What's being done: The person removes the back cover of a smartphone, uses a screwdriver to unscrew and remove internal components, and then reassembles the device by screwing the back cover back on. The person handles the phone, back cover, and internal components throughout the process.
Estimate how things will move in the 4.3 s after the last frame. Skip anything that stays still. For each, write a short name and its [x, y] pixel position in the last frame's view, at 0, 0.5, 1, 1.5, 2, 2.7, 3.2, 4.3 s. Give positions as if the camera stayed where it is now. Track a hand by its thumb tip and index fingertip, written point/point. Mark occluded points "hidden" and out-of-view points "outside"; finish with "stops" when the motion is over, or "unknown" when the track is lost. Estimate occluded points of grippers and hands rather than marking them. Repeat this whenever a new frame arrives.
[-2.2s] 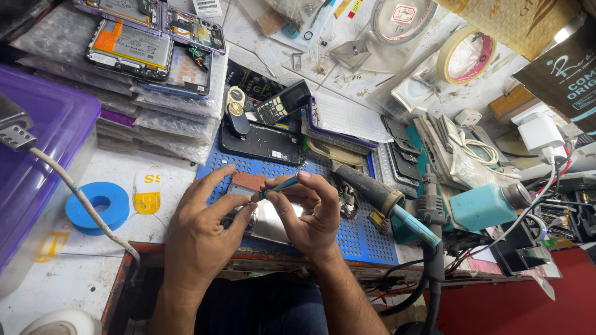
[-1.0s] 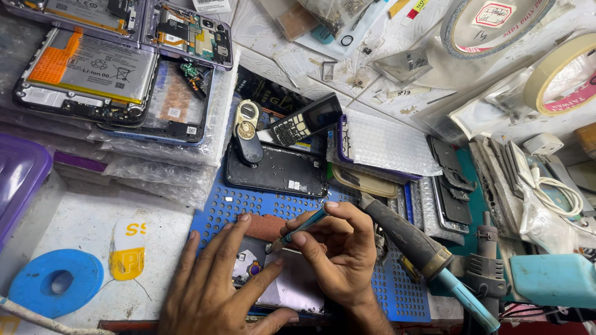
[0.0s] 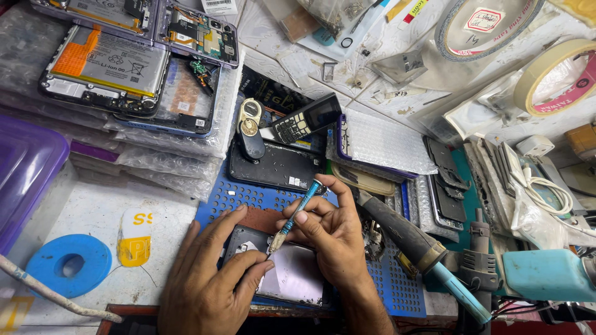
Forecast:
blue precision screwdriver: [296, 215] [302, 238] [299, 239] [300, 229] [293, 235] [291, 233] [293, 235] [308, 161]
left hand: [269, 272]/[256, 259] [265, 271]/[251, 261] [275, 277]/[257, 243] [278, 282]/[239, 216] [275, 282]/[230, 213] [277, 283]/[233, 212] [275, 282]/[233, 214] [260, 268]/[220, 217]
right hand: [304, 214]/[320, 177] [303, 247]/[338, 217] [299, 251]/[331, 225] [297, 242]/[325, 217] [290, 249]/[320, 226] [287, 249]/[316, 224] [284, 251]/[315, 226] [308, 164]/[333, 149]

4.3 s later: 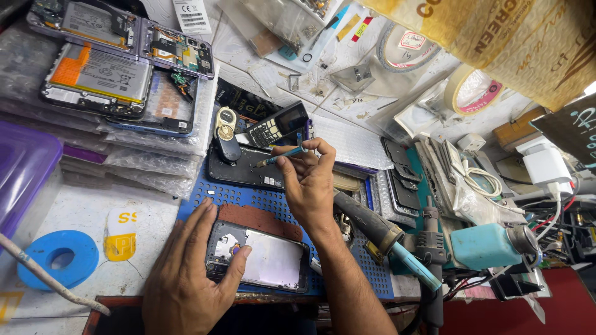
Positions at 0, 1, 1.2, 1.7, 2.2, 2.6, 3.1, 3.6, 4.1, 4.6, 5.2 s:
blue precision screwdriver: [284, 155] [257, 191] [254, 198] [259, 208] [292, 165] [286, 153] [278, 181] [252, 197] [242, 207] [230, 219] [228, 220]
left hand: [246, 249]/[208, 204] [223, 237]/[202, 214] [218, 238]/[207, 227] [220, 242]/[208, 238] [208, 236]/[201, 220] [213, 237]/[202, 228] [203, 232]/[190, 234] [199, 234]/[186, 235] [200, 234]/[187, 233] [194, 232]/[185, 231] [195, 234]/[184, 232]
right hand: [284, 159]/[305, 144] [267, 193]/[288, 162] [263, 198]/[285, 167] [265, 212]/[292, 183] [294, 170]/[323, 157] [287, 156]/[307, 143] [284, 183]/[307, 158] [260, 191]/[268, 162] [249, 202]/[258, 169] [237, 214]/[242, 179] [235, 216]/[242, 181]

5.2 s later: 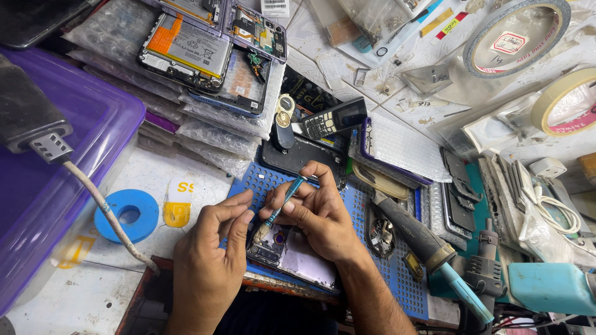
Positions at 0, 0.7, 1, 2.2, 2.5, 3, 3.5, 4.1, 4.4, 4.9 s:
blue precision screwdriver: [279, 207] [277, 210] [283, 205] [283, 221] [282, 222] [282, 227] [290, 226] [275, 245] [265, 239] [269, 234]
left hand: [249, 214]/[238, 211] [251, 222]/[242, 216] [242, 263]/[233, 258] [242, 251]/[232, 254] [241, 249]/[230, 254] [241, 250]/[230, 253] [240, 259]/[223, 262] [240, 267]/[232, 264] [239, 264]/[233, 260] [233, 270]/[231, 263]
right hand: [288, 204]/[298, 171] [287, 208]/[298, 174] [290, 206]/[303, 170] [291, 225]/[313, 193] [289, 227]/[311, 194] [285, 236]/[312, 207] [290, 239]/[316, 213] [269, 253]/[290, 227] [263, 243]/[282, 226] [266, 251]/[300, 231]

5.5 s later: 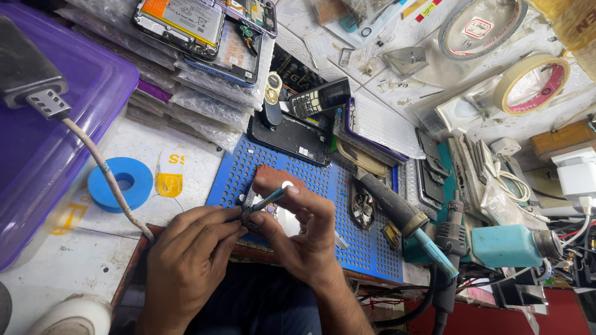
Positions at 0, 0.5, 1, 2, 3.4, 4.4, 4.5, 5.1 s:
blue precision screwdriver: [265, 202] [269, 200] [284, 213] [282, 218] [272, 187] [288, 194] stops
left hand: [238, 231]/[233, 223] [241, 230]/[230, 223] [240, 230]/[232, 221] [239, 231]/[232, 222] [233, 219]/[229, 203] [248, 207]/[233, 201] stops
right hand: [258, 218]/[295, 196] [262, 216]/[296, 193] [279, 221]/[322, 197] [274, 227]/[312, 210] [271, 201]/[300, 173] [287, 201]/[327, 179] [283, 204]/[321, 182] [278, 206]/[318, 185]

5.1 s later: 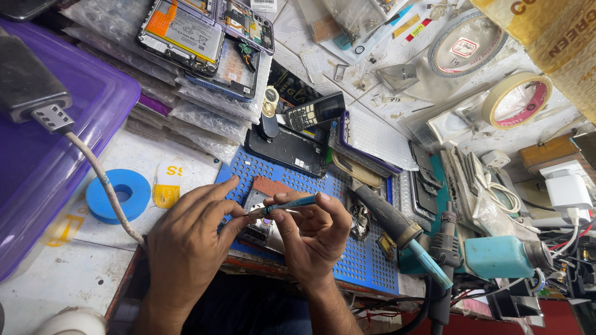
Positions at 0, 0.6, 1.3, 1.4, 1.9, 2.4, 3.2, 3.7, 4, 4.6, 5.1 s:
blue precision screwdriver: [284, 206] [281, 203] [287, 192] [282, 184] [283, 188] [336, 145] [294, 175] [291, 191] [288, 193] [285, 196] [292, 177]
left hand: [248, 219]/[233, 212] [249, 219]/[237, 207] [239, 224]/[240, 189] [238, 224]/[240, 188] [236, 220]/[241, 188] [237, 209]/[237, 188] [250, 211]/[242, 184] [248, 212]/[236, 207] [246, 213]/[235, 208] [246, 214]/[234, 210] [246, 217]/[238, 185]
right hand: [277, 215]/[318, 195] [273, 213]/[311, 192] [278, 197]/[311, 171] [278, 196]/[307, 169] [275, 194]/[303, 166] [334, 150]/[366, 134] [300, 178]/[329, 148] [292, 199]/[328, 172] [287, 202]/[323, 176] [282, 205]/[318, 181] [290, 186]/[317, 158]

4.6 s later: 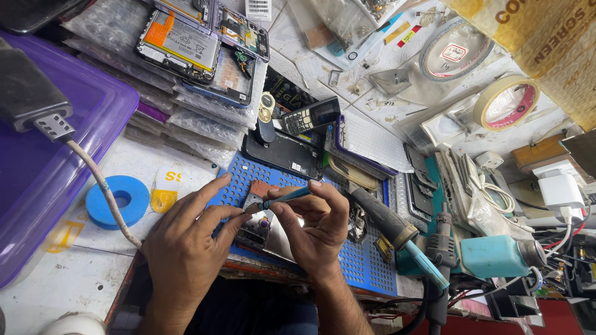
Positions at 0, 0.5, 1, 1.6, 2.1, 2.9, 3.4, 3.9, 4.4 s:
blue precision screwdriver: [280, 199] [287, 181] [281, 180] [282, 171] [282, 182] [362, 158] [327, 155] [343, 194] [343, 220]
opened smartphone with silver interior: [277, 234] [277, 234] [277, 234] [277, 234] [277, 234] [286, 238] [284, 223] [290, 222] [289, 221]
left hand: [242, 217]/[231, 213] [242, 220]/[233, 189] [237, 221]/[232, 189] [234, 220]/[232, 190] [235, 222]/[234, 190] [273, 264]/[267, 187] [273, 249]/[259, 185] [298, 229]/[292, 200] [297, 232]/[288, 226]
right hand: [278, 208]/[311, 183] [285, 189]/[311, 161] [280, 187]/[305, 159] [277, 182]/[306, 153] [276, 188]/[303, 157] [358, 166]/[398, 149] [325, 159]/[350, 144] [349, 197]/[377, 179] [346, 226]/[380, 211]

